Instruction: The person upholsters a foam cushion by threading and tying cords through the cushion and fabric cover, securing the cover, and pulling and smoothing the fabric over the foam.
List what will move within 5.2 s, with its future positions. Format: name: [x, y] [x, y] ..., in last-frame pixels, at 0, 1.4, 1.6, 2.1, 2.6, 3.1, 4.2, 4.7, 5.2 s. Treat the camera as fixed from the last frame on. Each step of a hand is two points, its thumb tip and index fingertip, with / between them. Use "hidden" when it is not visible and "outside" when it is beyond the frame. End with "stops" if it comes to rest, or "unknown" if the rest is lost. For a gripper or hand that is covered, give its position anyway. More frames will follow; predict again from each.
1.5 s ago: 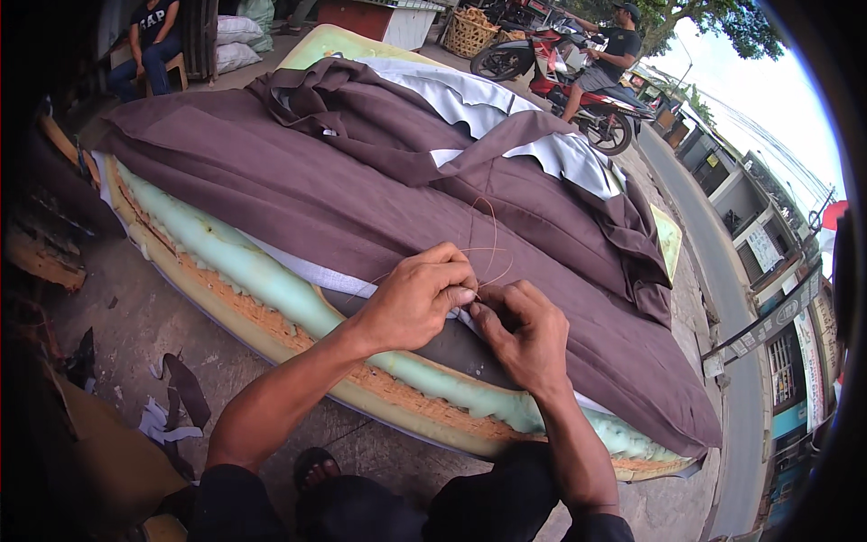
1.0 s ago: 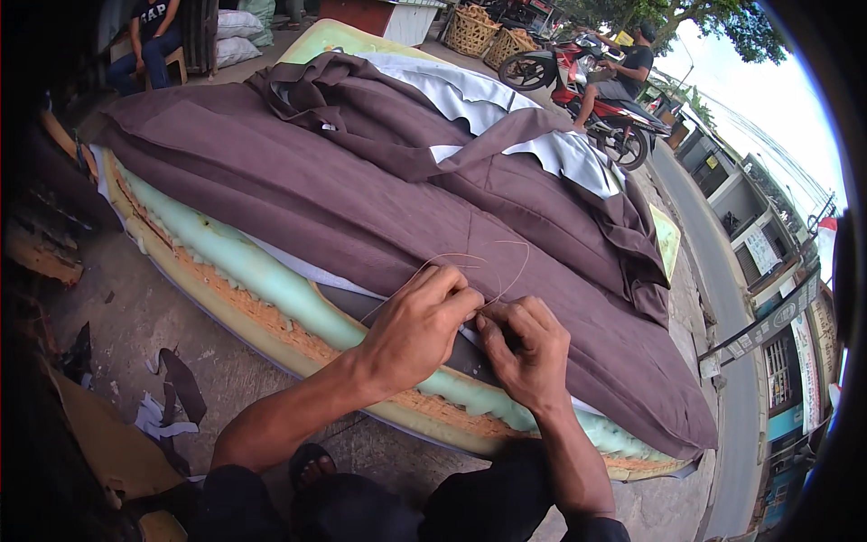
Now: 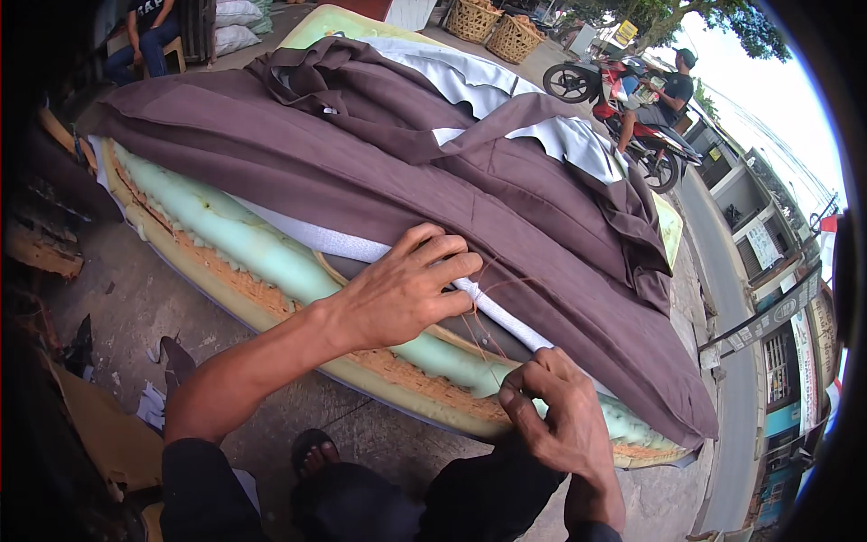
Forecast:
mauve fabric cover: [436, 190] [472, 132] [460, 127] [439, 135] [444, 98] [463, 108] [463, 110] [472, 112] [472, 113]
orange cord: [484, 332] [538, 295] [529, 300] [498, 266] [505, 215] [526, 205] [514, 216] stops
foam sheet with dark grey cloth facing: [461, 329] [476, 274] [465, 277] [436, 275] [462, 238] [497, 231] [498, 236] [504, 241] [499, 247]
left hand: [456, 308]/[463, 301] [474, 246]/[495, 246] [470, 257]/[491, 258] [478, 253]/[494, 254] [526, 182]/[527, 190] [519, 195]/[540, 181] [505, 204]/[516, 202] [488, 192]/[495, 197] [489, 208]/[513, 208]
right hand: [512, 396]/[517, 390] [592, 345]/[593, 346] [582, 347]/[588, 338] [506, 278]/[516, 288] [539, 248]/[535, 245] [542, 215]/[541, 216] [532, 224]/[534, 229] [538, 236]/[538, 241] [536, 244]/[536, 249]

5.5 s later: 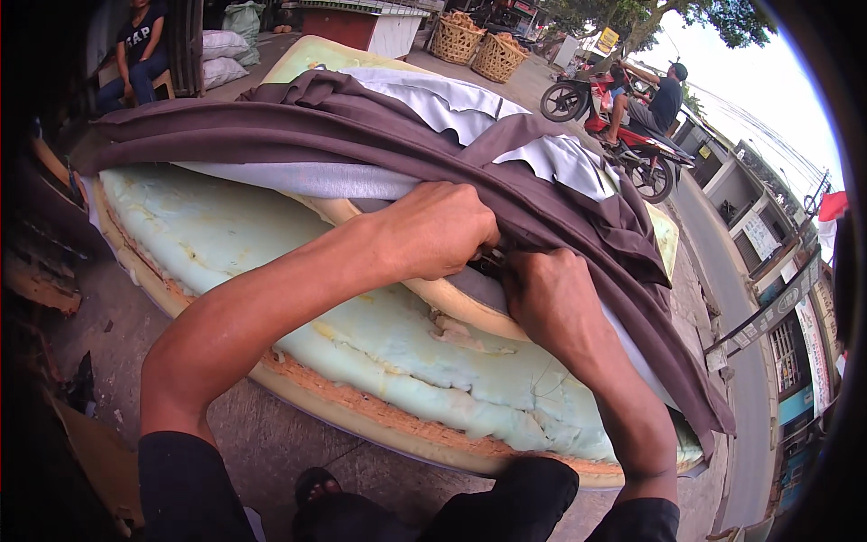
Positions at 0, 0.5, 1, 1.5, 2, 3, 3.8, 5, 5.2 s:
mauve fabric cover: [440, 146] [442, 148] [434, 140] [437, 152] [440, 143] [432, 144] [427, 143] [417, 149] [417, 147]
left hand: [465, 249]/[479, 247] [466, 238]/[469, 240] [480, 237]/[494, 235] [479, 245]/[491, 239] [483, 239]/[493, 235] [488, 240]/[495, 233] [489, 243]/[497, 235] [484, 252]/[482, 246] [483, 249]/[483, 242]
right hand: [516, 278]/[518, 284] [521, 286]/[522, 292] [505, 266]/[518, 256] [494, 275]/[504, 263] [494, 268]/[500, 245] [496, 255]/[503, 249] [501, 253]/[504, 248] [499, 262]/[517, 271] [511, 268]/[525, 271]

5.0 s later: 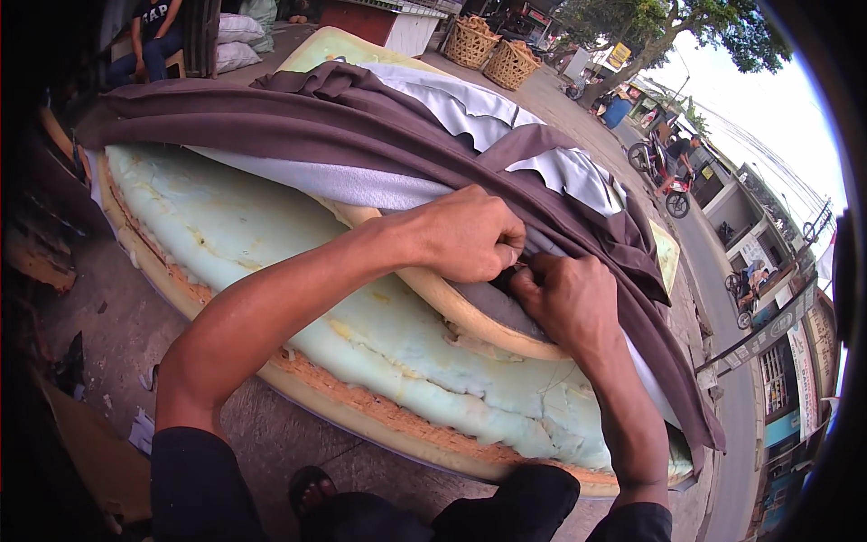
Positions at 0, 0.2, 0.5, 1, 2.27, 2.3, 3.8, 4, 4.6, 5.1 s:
mauve fabric cover: [447, 152] [448, 150] [452, 149] [453, 148] [457, 153] [455, 153] [457, 157] [456, 157] [447, 225] [449, 260]
orange cord: [516, 266] [518, 264] [510, 265] [516, 263] hidden hidden [527, 303] [514, 324] [474, 380] [518, 467]
foam sheet with dark grey cloth facing: [488, 306] [490, 306] [491, 306] [492, 307] [491, 313] [490, 312] [488, 322] [485, 325] [478, 368] hidden
left hand: [508, 260]/[505, 254] [507, 257]/[506, 250] [511, 258]/[511, 252] [514, 252]/[521, 246] [511, 265]/[519, 254] [514, 266]/[523, 254] [491, 277]/[501, 271] [492, 283]/[503, 273] [453, 328]/[461, 319] [345, 429]/[360, 415]
right hand: [519, 272]/[535, 281] [531, 278]/[543, 281] [523, 277]/[532, 274] [524, 280]/[532, 265] [529, 276]/[535, 274] [530, 276]/[535, 274] [553, 336]/[558, 328] [527, 374]/[535, 370] [469, 444]/[471, 426] [456, 478]/[459, 459]

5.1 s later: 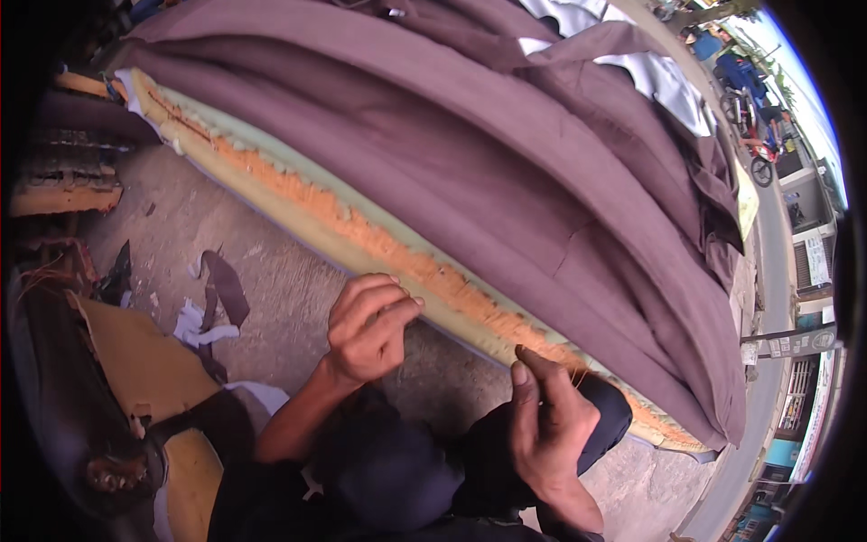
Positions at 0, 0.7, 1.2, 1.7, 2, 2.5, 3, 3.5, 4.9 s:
orange cord: [578, 377] [542, 399] [637, 420] [656, 450] [641, 395] [583, 262] [566, 266] stops
long metal needle: hidden hidden hidden hidden [420, 302] [540, 253] [532, 254] [532, 255] [536, 274]
left hand: [396, 308]/[415, 292] [395, 330]/[396, 322] [402, 340]/[400, 335] [364, 336]/[362, 333] [397, 329]/[406, 323] [520, 275]/[532, 282] [516, 274]/[526, 280] [514, 276]/[524, 282] [518, 284]/[525, 290]
right hand: [510, 377]/[517, 355] [520, 491]/[524, 470] outside/[703, 525] unknown

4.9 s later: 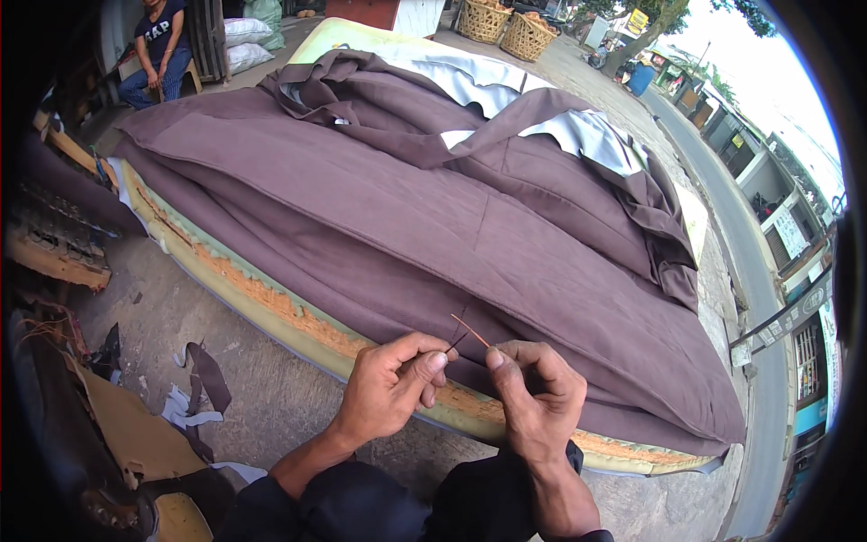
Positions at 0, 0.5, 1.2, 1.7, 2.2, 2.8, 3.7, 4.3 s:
mauve fabric cover: [448, 199] [448, 199] [448, 199] [448, 199] [448, 199] [448, 199] [454, 135] [451, 203]
orange cord: [473, 332] [472, 333] [468, 330] [469, 330] [475, 330] [484, 390] [536, 429] [466, 388]
long metal needle: [457, 343] [456, 344] [455, 344] [455, 346] [458, 368] [470, 381] [471, 364] hidden
left hand: [439, 352]/[451, 358] [443, 355]/[451, 358] [439, 354]/[451, 360] [440, 356]/[451, 361] [451, 370]/[456, 371] [448, 383]/[446, 381] [455, 185]/[472, 176] [422, 317]/[433, 301]
right hand: [490, 359]/[499, 354] [489, 357]/[497, 352] [481, 360]/[487, 356] [483, 357]/[488, 352] [471, 363]/[475, 351] [564, 377]/[560, 366] [539, 394]/[538, 389] [476, 398]/[480, 387]

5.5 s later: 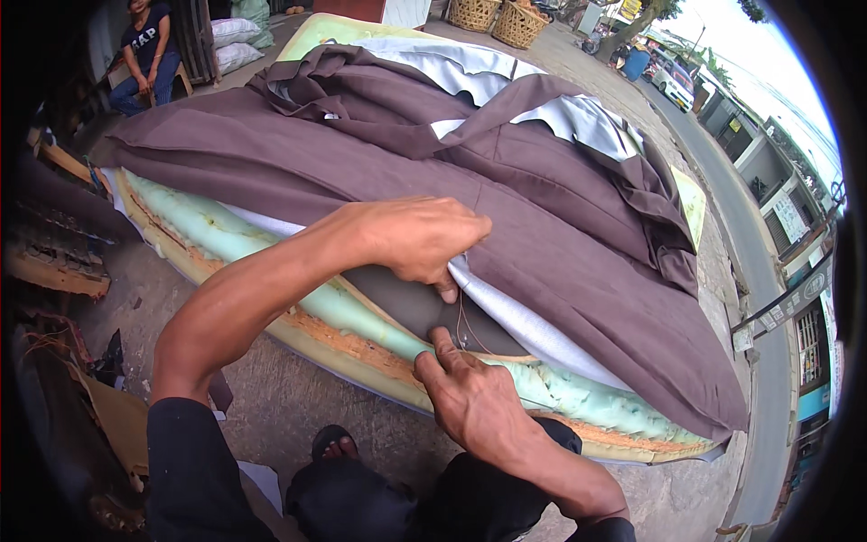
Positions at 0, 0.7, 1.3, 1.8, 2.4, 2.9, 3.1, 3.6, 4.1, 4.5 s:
mauve fabric cover: [444, 176] [430, 164] [430, 149] [428, 146] [424, 145] [425, 143] [425, 142] [408, 133] [421, 154] [422, 151]
orange cord: [463, 325] [451, 300] [453, 263] [477, 261] [480, 258] [479, 255] [475, 260] [469, 283] [485, 243] [460, 258]
long metal needle: [536, 404] [432, 340] [487, 236] [476, 228] [481, 229] [475, 223] [473, 218] hidden hidden hidden
left hand: [438, 257]/[456, 245] [444, 231]/[479, 217] [474, 248]/[490, 226] [472, 249]/[490, 228] [473, 245]/[485, 228] [476, 251]/[484, 230] [476, 246]/[487, 226] [457, 220]/[480, 196] [469, 352]/[470, 278] [464, 358]/[465, 302]
right hand: [436, 387]/[433, 364] [461, 355]/[457, 340] [590, 265]/[585, 225] [509, 245]/[512, 224] [512, 242]/[517, 223] [508, 239]/[513, 221] [501, 243]/[507, 225] [475, 267]/[472, 250] [487, 243]/[483, 231] [490, 228]/[490, 221]

